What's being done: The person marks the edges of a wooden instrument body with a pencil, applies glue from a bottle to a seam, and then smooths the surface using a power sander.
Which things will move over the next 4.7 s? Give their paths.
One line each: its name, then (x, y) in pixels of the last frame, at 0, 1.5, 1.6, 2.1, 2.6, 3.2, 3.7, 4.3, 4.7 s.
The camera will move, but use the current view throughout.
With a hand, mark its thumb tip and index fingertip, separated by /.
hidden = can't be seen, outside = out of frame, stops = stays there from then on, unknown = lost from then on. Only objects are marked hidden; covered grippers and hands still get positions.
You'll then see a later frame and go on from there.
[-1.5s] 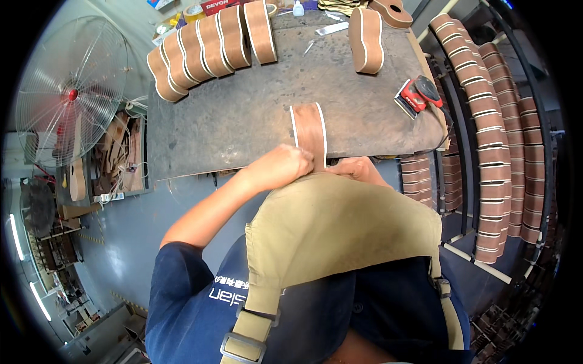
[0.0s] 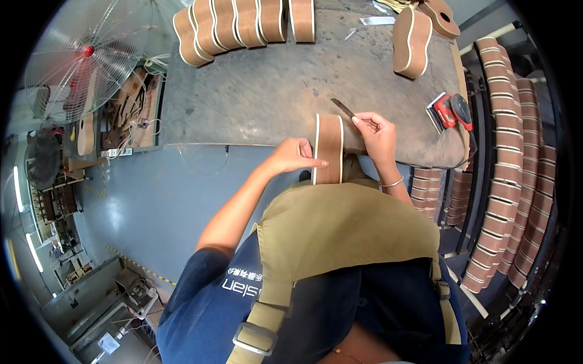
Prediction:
thin metal scraper blade: (344, 109) (320, 140) (318, 147) (318, 131) (321, 167) (331, 115) (332, 115) (332, 118) (335, 111)
left hand: (323, 169)/(306, 159) (305, 141)/(307, 141) (305, 148)/(307, 150) (302, 130)/(306, 129) (306, 167)/(307, 168) (320, 115)/(320, 113) (317, 116)/(320, 117) (319, 117)/(322, 116) (320, 110)/(321, 108)
right hand: (355, 119)/(354, 118) (337, 146)/(330, 142) (336, 156)/(329, 151) (338, 137)/(334, 133) (338, 168)/(335, 167) (340, 115)/(335, 113) (344, 118)/(336, 114) (347, 123)/(337, 118) (348, 114)/(339, 107)

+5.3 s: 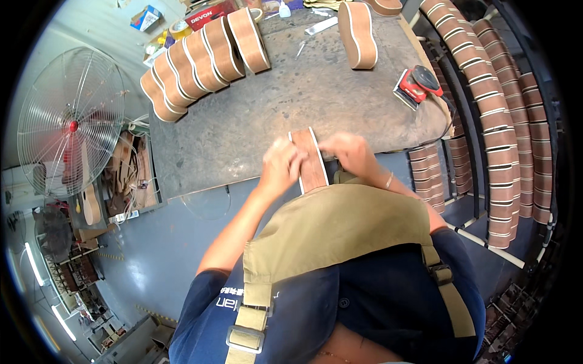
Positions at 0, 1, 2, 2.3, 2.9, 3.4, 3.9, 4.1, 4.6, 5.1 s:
wooden ukulele body with white binding: (310, 160) (310, 158) (320, 154) (319, 163) (317, 165) (315, 164) stops
thin metal scraper blade: (314, 151) (335, 155) (337, 125) (336, 134) (315, 119) (305, 153) (302, 151) (297, 132) (308, 176) (303, 145)
left hand: (302, 157)/(299, 157) (312, 175)/(296, 173) (305, 160)/(292, 148) (318, 173)/(296, 152) (301, 143)/(282, 127) (292, 149)/(295, 148) (287, 159)/(293, 155) (285, 137)/(289, 133) (295, 183)/(298, 181) (288, 154)/(298, 147)
right hand: (331, 150)/(320, 145) (351, 155)/(344, 149) (338, 139)/(337, 139) (337, 146)/(337, 145) (326, 126)/(326, 125) (313, 147)/(310, 144) (314, 151)/(310, 149) (312, 131)/(307, 131) (320, 176)/(319, 176) (321, 147)/(311, 144)

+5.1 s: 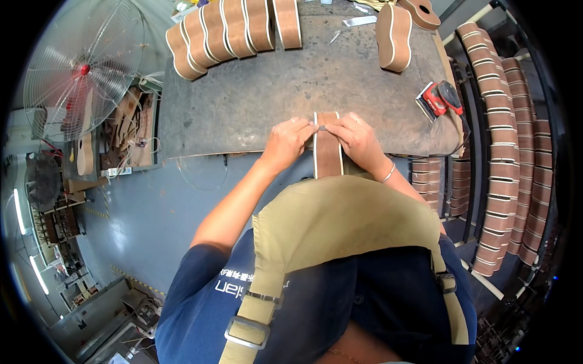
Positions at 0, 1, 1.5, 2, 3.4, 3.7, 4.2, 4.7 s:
thin metal scraper blade: (322, 127) (332, 108) (334, 125) (332, 118) (330, 111) (333, 136) (334, 114) (338, 157)
left hand: (304, 134)/(316, 128) (321, 107)/(320, 106) (322, 130)/(325, 128) (320, 122)/(325, 119) (320, 110)/(325, 108) (315, 142)/(330, 138) (325, 117)/(324, 116) (326, 159)/(324, 159)
right hand: (339, 133)/(330, 128) (344, 107)/(338, 103) (350, 135)/(338, 125) (346, 122)/(337, 117) (346, 116)/(334, 110) (345, 146)/(337, 136) (353, 121)/(342, 114) (353, 166)/(342, 156)

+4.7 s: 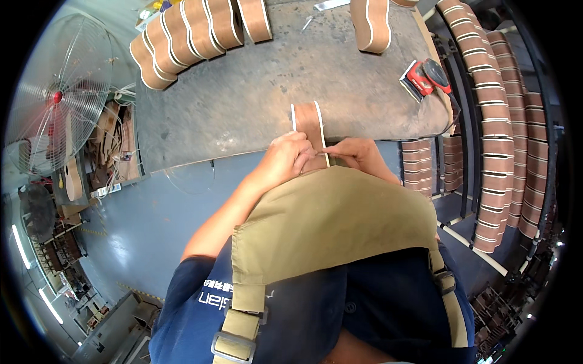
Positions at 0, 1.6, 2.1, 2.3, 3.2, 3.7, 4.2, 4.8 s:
wooden ukulele body with white binding: (310, 136) (312, 135) (315, 129) (314, 125) (313, 126) (312, 125) (308, 124) (311, 116)
thin metal scraper blade: (322, 152) (334, 119) (339, 102) (327, 88) (307, 126) (308, 147) (311, 84) (319, 121)
left hand: (309, 155)/(307, 156) (311, 165)/(285, 148) (313, 160)/(288, 137) (313, 145)/(289, 107) (285, 138)/(301, 125) (288, 155)/(305, 144) (298, 84)/(301, 82) (302, 126)/(311, 121)
right hand: (339, 158)/(327, 150) (343, 134)/(340, 128) (350, 111)/(347, 109) (340, 94)/(341, 92) (325, 126)/(315, 124) (331, 147)/(317, 142) (321, 83)/(316, 80) (337, 127)/(326, 114)

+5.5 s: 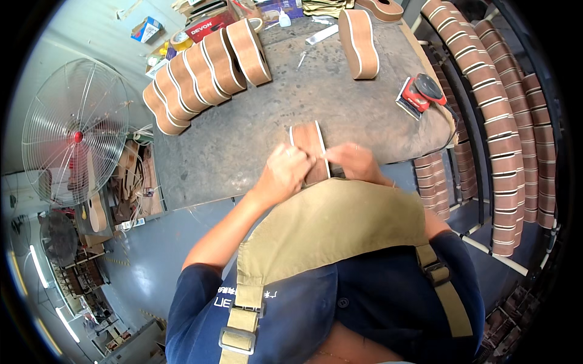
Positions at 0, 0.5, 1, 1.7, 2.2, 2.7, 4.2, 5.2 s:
wooden ukulele body with white binding: (310, 153) (310, 152) (311, 153) (310, 157) (307, 148) (308, 149) (299, 149) (297, 145)
thin metal scraper blade: (320, 157) (324, 170) (322, 154) (387, 144) (366, 133) (302, 102) (311, 116) (322, 171)
left hand: (304, 167)/(311, 158) (311, 179)/(319, 172) (311, 164)/(316, 159) (315, 166)/(319, 153) (300, 141)/(271, 127) (299, 129)/(280, 111) (301, 128)/(278, 107) (298, 121)/(276, 102)
right hand: (337, 159)/(324, 152) (336, 186)/(329, 169) (338, 161)/(328, 152) (384, 157)/(386, 143) (364, 138)/(361, 133) (309, 103)/(304, 100) (322, 118)/(307, 116) (331, 178)/(319, 169)

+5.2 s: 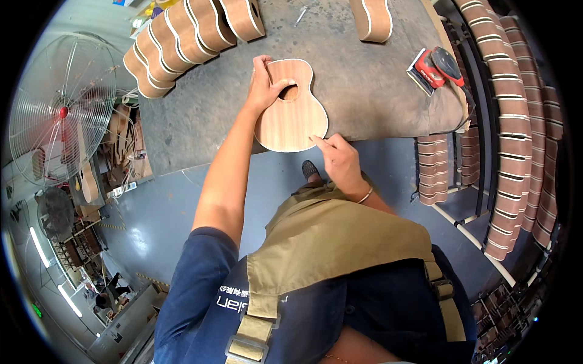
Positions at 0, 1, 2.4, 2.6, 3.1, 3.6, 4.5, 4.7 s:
wooden ukulele body with white binding: (291, 107) (305, 124) (313, 106) (300, 107) stops
thin metal scraper blade: (315, 139) (340, 108) hidden (363, 126) (312, 71) (329, 102) (321, 152) hidden
left hand: (293, 82)/(269, 60) (288, 110)/(285, 97) (291, 106)/(280, 95) (299, 117)/(275, 94) (310, 124)/(295, 78) (310, 121)/(295, 75) (308, 116)/(294, 74) (307, 114)/(293, 72)
right hand: (326, 149)/(312, 138) (349, 112)/(336, 110) (336, 169)/(325, 160) (369, 131)/(365, 124) (321, 72)/(310, 70) (337, 109)/(326, 102) (331, 162)/(320, 152) (312, 184)/(301, 178)

